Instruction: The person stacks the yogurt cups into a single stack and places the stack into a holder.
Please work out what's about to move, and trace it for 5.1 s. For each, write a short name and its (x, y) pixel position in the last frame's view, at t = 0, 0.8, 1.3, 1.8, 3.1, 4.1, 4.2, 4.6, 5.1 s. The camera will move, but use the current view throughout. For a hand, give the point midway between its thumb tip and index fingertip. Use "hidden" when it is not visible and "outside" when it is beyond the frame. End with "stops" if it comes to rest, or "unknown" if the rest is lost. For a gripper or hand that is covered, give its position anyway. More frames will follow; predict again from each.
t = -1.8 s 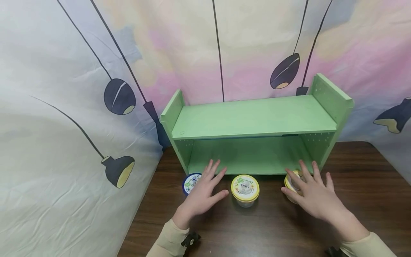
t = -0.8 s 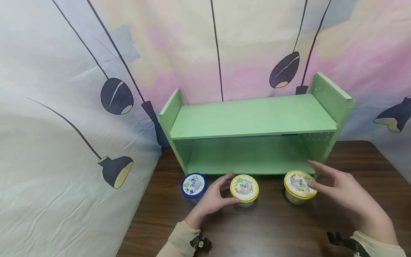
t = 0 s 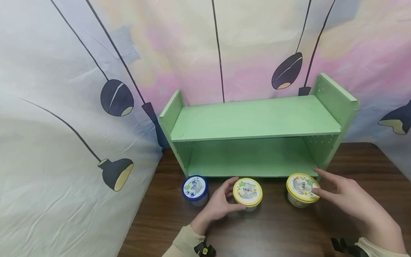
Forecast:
yogurt cup with yellow lid: (302, 191) (302, 191) (302, 190) (301, 190) (302, 190) (295, 183) (293, 182) (284, 180) (275, 180)
right hand: (308, 179) (303, 187) (301, 188) (300, 189) (300, 188) (291, 182) (289, 182) (281, 179) (272, 179)

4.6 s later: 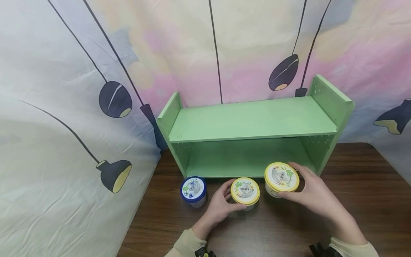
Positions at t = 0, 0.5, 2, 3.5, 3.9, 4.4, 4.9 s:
yogurt cup with yellow lid: (245, 193) (245, 194) (246, 204) stops
yogurt cup with yellow lid: (281, 180) (273, 180) (247, 182) stops
right hand: (279, 179) (270, 179) (245, 180) (245, 180) (245, 181) (246, 180) (257, 186)

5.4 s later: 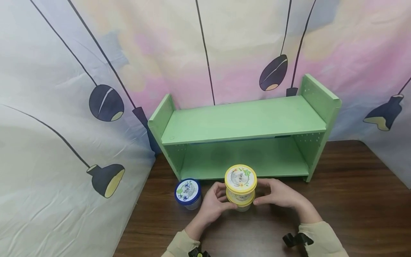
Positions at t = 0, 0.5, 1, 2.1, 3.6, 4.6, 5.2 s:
yogurt cup with blue lid: (188, 194) (188, 194) (188, 194) (188, 194) (189, 193) (193, 185) (204, 171)
left hand: (229, 196) (227, 193) (227, 189) (176, 186) (179, 191) (182, 184) (191, 167)

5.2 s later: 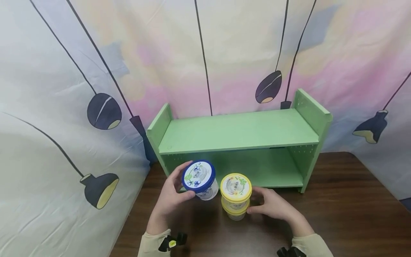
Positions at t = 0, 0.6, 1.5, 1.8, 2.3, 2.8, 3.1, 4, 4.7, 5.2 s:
yogurt cup with blue lid: (201, 180) (210, 174) (227, 175) (233, 178) stops
left hand: (188, 176) (197, 170) (215, 171) (221, 173) (222, 173) (221, 174) (221, 173) (220, 172) (171, 160) (154, 159)

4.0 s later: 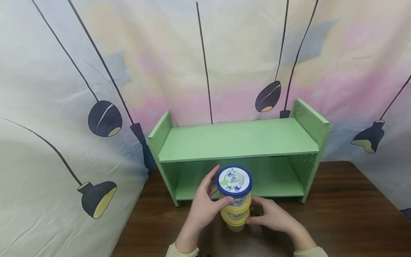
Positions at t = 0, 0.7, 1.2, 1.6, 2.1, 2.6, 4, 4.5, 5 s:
left hand: (221, 180) (172, 167) (154, 166) (155, 169) stops
right hand: (239, 208) (236, 206) (236, 207) (235, 207) (234, 209) (232, 212) stops

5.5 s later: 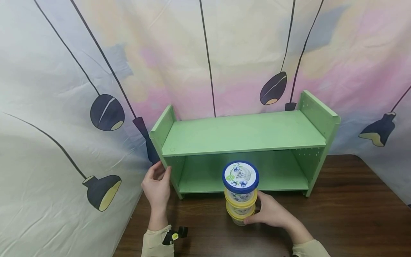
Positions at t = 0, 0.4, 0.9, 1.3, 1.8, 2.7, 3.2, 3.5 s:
yogurt cup with yellow lid: (241, 218) (240, 217) (240, 216) (241, 215) (244, 210) (243, 182) (235, 158) (236, 148)
yogurt cup with yellow lid: (241, 206) (240, 204) (239, 206) (241, 202) (247, 196) (243, 161) (233, 131) (234, 123)
yogurt cup with blue lid: (241, 181) (241, 181) (238, 183) (241, 179) (251, 170) (242, 126) (231, 92) (231, 83)
right hand: (237, 206) (236, 207) (236, 206) (237, 204) (241, 200) (239, 170) (231, 145) (231, 135)

